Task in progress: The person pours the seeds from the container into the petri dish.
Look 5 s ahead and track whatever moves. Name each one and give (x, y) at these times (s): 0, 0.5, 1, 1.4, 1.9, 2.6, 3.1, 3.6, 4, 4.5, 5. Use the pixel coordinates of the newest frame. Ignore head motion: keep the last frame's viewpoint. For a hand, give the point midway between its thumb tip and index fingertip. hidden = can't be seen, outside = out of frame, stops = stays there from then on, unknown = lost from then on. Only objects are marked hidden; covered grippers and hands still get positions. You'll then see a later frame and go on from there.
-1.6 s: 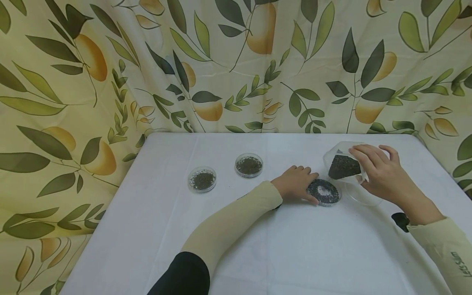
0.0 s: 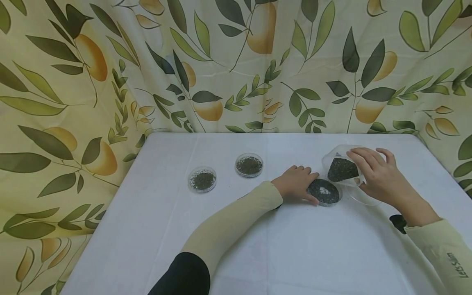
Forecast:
clear plastic seed container: (344, 166) (345, 167) (345, 165) (344, 160) (334, 151) (316, 144) (310, 142) (314, 141) (318, 142) stops
right hand: (361, 168) (364, 168) (358, 165) (359, 162) (349, 153) (331, 143) (324, 139) (328, 139) (333, 140) stops

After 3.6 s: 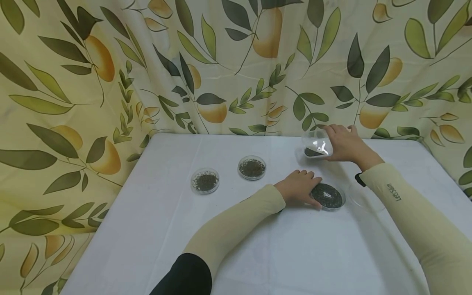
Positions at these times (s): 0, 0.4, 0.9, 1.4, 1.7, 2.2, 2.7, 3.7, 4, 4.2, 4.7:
right hand: (331, 144) (337, 144) (339, 145) (337, 143) (337, 143) (342, 143) (351, 151) (370, 187) (379, 195) (383, 198) (382, 199)

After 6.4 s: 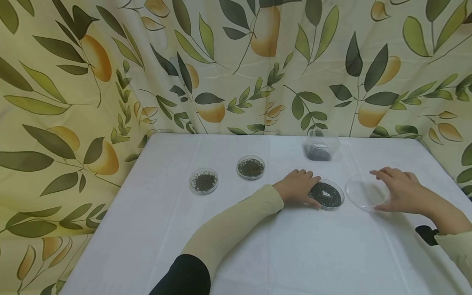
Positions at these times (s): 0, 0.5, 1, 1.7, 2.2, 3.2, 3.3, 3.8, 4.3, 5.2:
clear petri dish lid: (366, 191) (364, 189) (359, 186) (340, 185) (330, 189) (324, 191) stops
left hand: (328, 193) (328, 192) (329, 193) (329, 193) (328, 192) (318, 189) stops
right hand: (378, 191) (375, 189) (368, 186) (350, 184) (340, 187) (329, 189) (329, 189) (328, 190) (327, 193) (325, 194)

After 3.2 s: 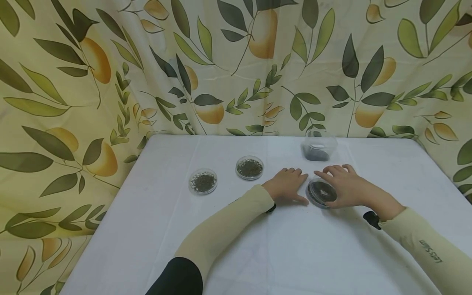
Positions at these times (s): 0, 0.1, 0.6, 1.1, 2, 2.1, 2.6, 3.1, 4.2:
left hand: (316, 189) (316, 188) (317, 187) (317, 187) (316, 188) (316, 187) (316, 183) (314, 175) (267, 147)
right hand: (327, 189) (327, 189) (326, 190) (325, 192) (323, 194) (324, 193) (324, 193) (324, 182) (299, 148)

